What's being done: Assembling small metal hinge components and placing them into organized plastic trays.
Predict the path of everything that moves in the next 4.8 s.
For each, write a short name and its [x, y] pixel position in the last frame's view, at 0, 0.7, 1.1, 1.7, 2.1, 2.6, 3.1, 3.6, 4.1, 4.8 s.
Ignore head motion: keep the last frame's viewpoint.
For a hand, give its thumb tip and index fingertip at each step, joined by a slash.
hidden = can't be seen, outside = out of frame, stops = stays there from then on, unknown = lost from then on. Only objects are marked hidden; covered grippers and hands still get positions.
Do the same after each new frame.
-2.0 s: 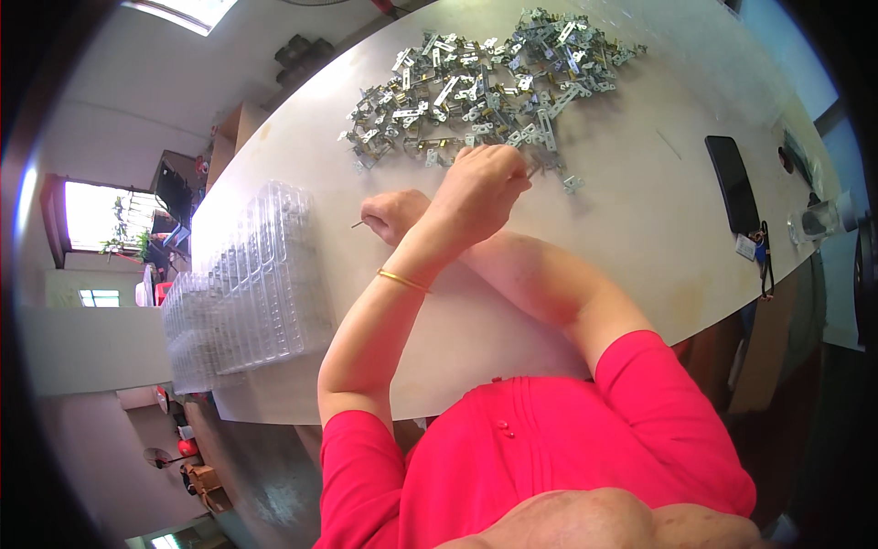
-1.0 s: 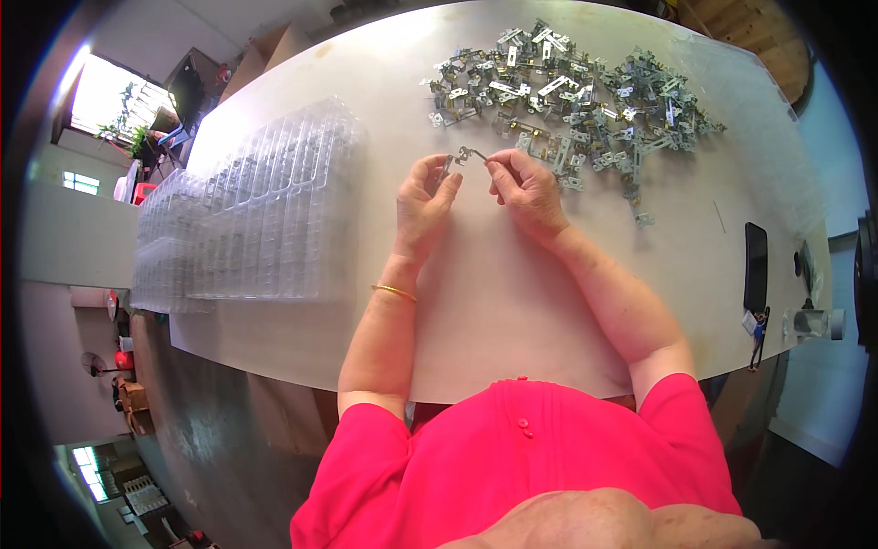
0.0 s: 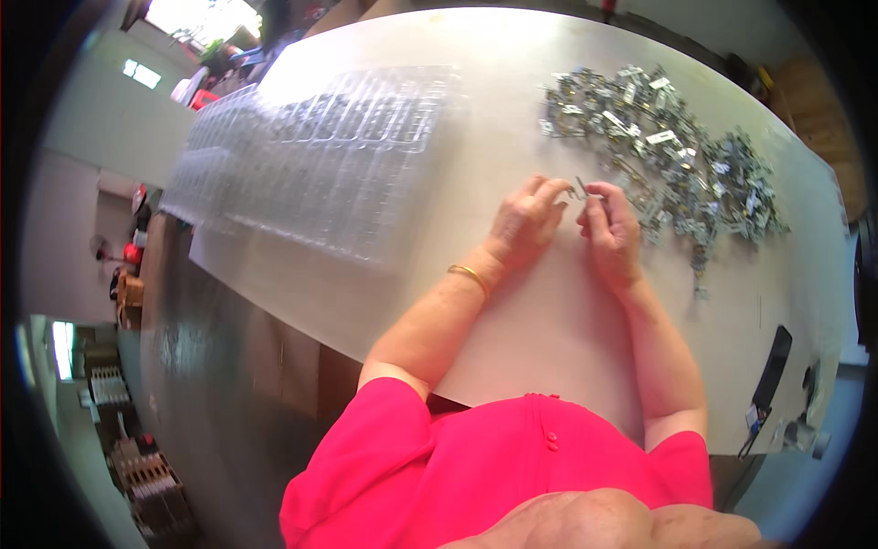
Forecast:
thin metal pin: [582, 185] [597, 187] [588, 185] [582, 189] [578, 186] [608, 186] [601, 188] [594, 190] [586, 192] [569, 191]
slotted metal hinge bracket: [568, 192] [585, 209] [553, 182] [558, 179] [569, 195] [572, 207] [569, 198] [579, 185] [541, 184] [550, 181]
left hand: [560, 204]/[565, 185] [571, 217]/[582, 200] [555, 193]/[555, 176] [554, 195]/[556, 175] [557, 204]/[564, 187] [567, 219]/[577, 203] [564, 207]/[566, 190] [556, 198]/[568, 170] [534, 170]/[551, 179] [544, 183]/[542, 187]
right hand: [589, 200]/[588, 190] [599, 198]/[599, 197] [592, 197]/[591, 198] [587, 198]/[587, 200] [591, 200]/[578, 196] [606, 194]/[598, 193] [588, 207]/[588, 206] [617, 191]/[612, 189] [591, 198]/[581, 198] [578, 204]/[568, 202]

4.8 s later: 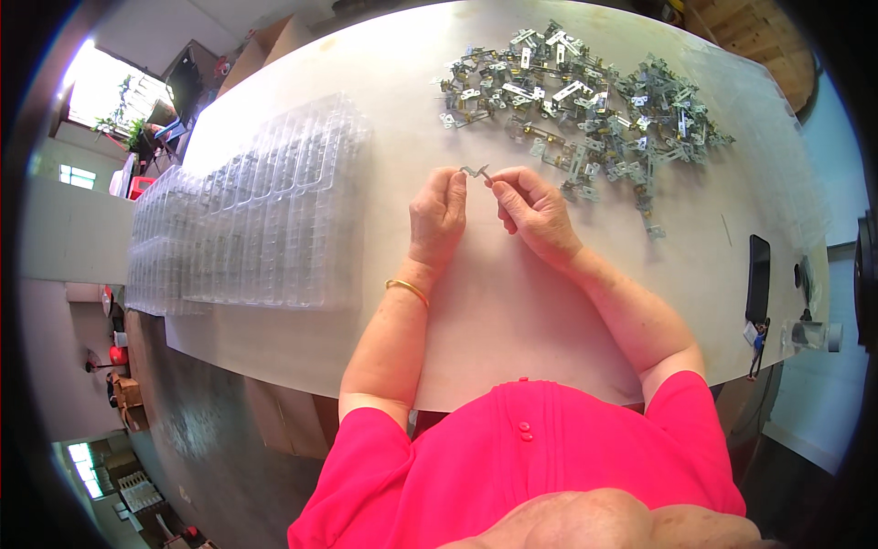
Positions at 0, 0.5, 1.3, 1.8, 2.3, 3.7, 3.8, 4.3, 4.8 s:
thin metal pin: [486, 176] [488, 173] [494, 168] [491, 172] [488, 170] [499, 159] [489, 173] stops
slotted metal hinge bracket: [466, 172] [478, 177] [464, 169] [468, 171] [490, 185] [486, 167] [482, 162] [490, 163] [474, 161]
left hand: [460, 175]/[461, 179] [473, 181]/[469, 182] [456, 172]/[464, 180] [461, 175]/[464, 181] [481, 189]/[477, 190] [484, 194]/[486, 170] [483, 191]/[481, 164] [488, 198]/[479, 163] [479, 190]/[471, 161]
right hand: [498, 185]/[489, 187] [500, 183]/[498, 176] [503, 179]/[501, 183] [499, 183]/[499, 185] [507, 180]/[497, 179] [511, 173]/[508, 168] [502, 183]/[499, 177] stops

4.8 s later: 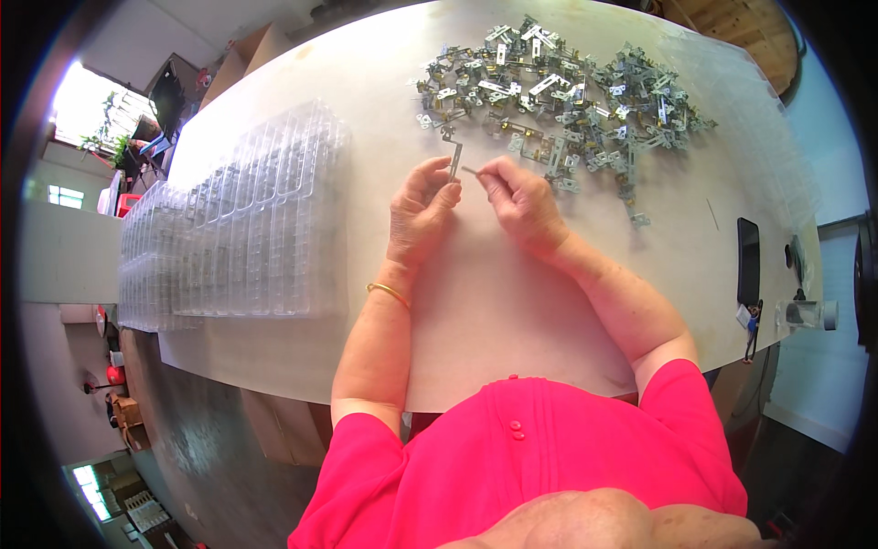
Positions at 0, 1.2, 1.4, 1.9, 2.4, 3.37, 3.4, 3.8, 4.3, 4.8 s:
thin metal pin: [469, 170] [506, 141] [487, 159] [479, 168] [475, 174] [456, 189] [449, 194] hidden hidden hidden
slotted metal hinge bracket: [454, 159] [468, 158] [413, 153] [208, 222] [226, 241] hidden hidden hidden hidden hidden
left hand: [460, 188]/[451, 160] [458, 177]/[450, 170] [409, 173]/[403, 164] [208, 238]/[207, 235] [224, 247]/[220, 250] [233, 232]/[231, 233] [243, 226]/[241, 226] [485, 168]/[482, 166] [547, 164]/[527, 161] [540, 162]/[526, 159]
right hand: [486, 180]/[485, 178] [507, 157]/[499, 147] [496, 170]/[487, 162] [488, 178]/[482, 172] [485, 183]/[481, 177] [464, 198]/[461, 193] [463, 199]/[461, 194] [447, 233]/[442, 226] [451, 240]/[445, 234] [447, 241]/[443, 236]

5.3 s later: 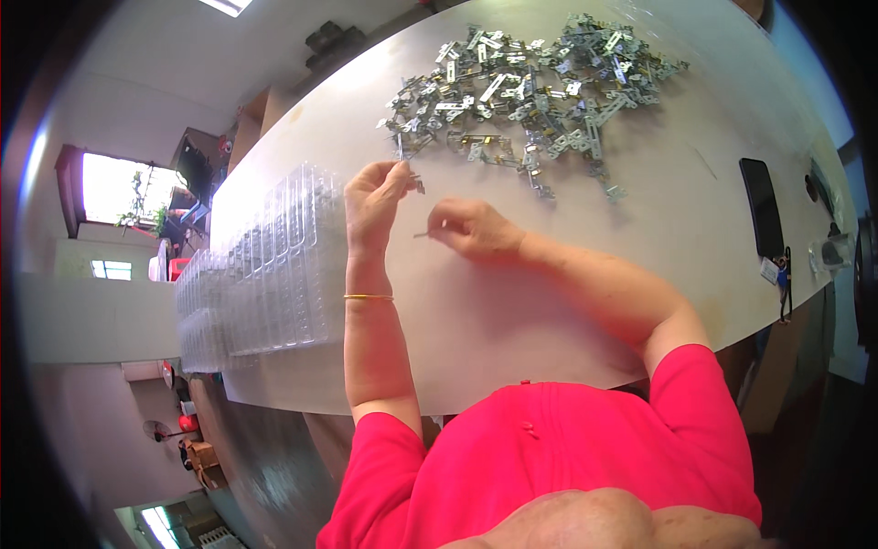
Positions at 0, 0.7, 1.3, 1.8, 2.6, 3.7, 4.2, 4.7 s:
thin metal pin: [421, 235] [439, 188] [436, 197] [431, 199] [436, 194] [437, 201] [430, 218] [450, 174]
slotted metal hinge bracket: [407, 165] [423, 231] [410, 216] [422, 214] [403, 210] [432, 223] [416, 230] [417, 204]
left hand: [406, 165]/[410, 168] [420, 220]/[440, 227] [414, 216]/[433, 222] [428, 219]/[440, 225] [405, 215]/[427, 219] [434, 227]/[448, 237] [419, 222]/[439, 234] [407, 220]/[411, 189]
right hand: [437, 234]/[435, 232] [449, 193]/[443, 193] [447, 203]/[447, 204] [447, 206]/[443, 199] [447, 202]/[449, 202] [451, 201]/[444, 208] [442, 215]/[440, 213] [458, 178]/[450, 181]

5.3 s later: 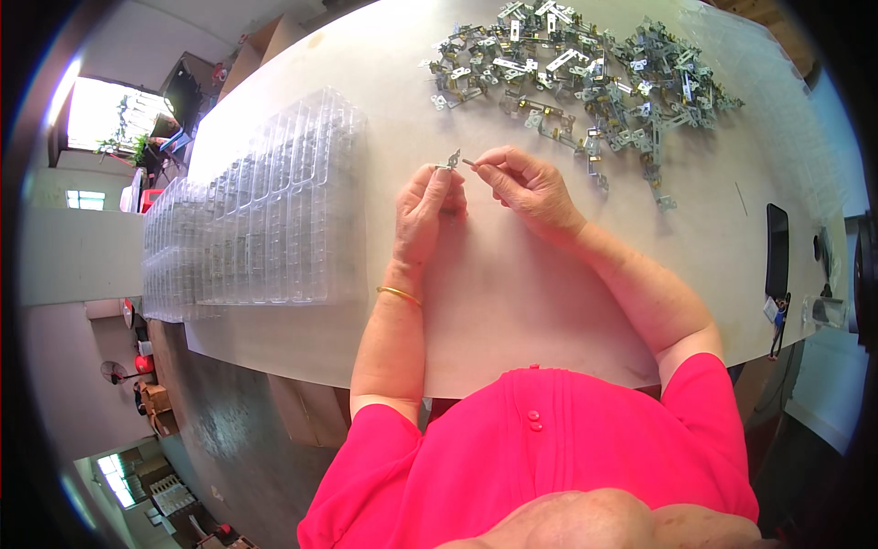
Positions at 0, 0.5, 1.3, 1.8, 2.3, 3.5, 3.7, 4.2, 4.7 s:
thin metal pin: [468, 162] [469, 166] [490, 146] [473, 162] [471, 160] [487, 146] [484, 147] [482, 160] [483, 158]
slotted metal hinge bracket: [449, 166] [452, 168] [474, 176] [454, 167] [474, 180] [481, 177] [469, 159] [478, 162] [460, 157]
left hand: [440, 169]/[458, 180] [452, 172]/[461, 185] [473, 183]/[474, 196] [445, 169]/[459, 186] [473, 185]/[476, 194] [469, 190]/[475, 184] [467, 181]/[471, 175] [476, 182]/[467, 169] [455, 173]/[452, 171]
right hand: [483, 171]/[477, 170] [483, 175]/[478, 173] [494, 159]/[494, 157] [485, 169]/[485, 171] [494, 172]/[481, 170] [499, 150]/[491, 152] [498, 157]/[494, 154] [492, 174]/[491, 170] [495, 169]/[497, 171]

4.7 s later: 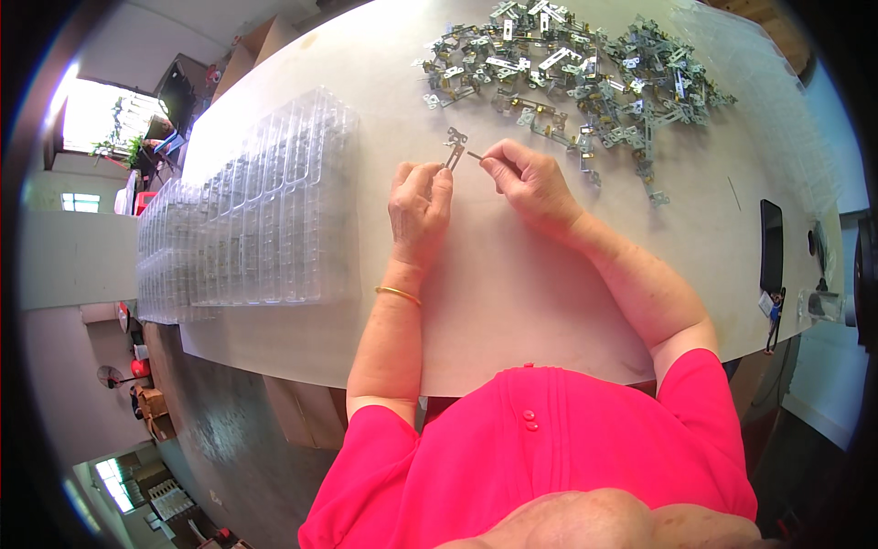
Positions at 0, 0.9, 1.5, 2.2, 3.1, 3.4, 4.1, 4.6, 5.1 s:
slotted metal hinge bracket: [453, 155] [446, 157] [256, 141] [249, 155] hidden hidden hidden hidden hidden
left hand: [447, 171]/[445, 169] [448, 170]/[438, 171] [255, 155]/[261, 161] [250, 159]/[245, 171] unknown
right hand: [487, 166]/[489, 168] [495, 156]/[495, 160] stops

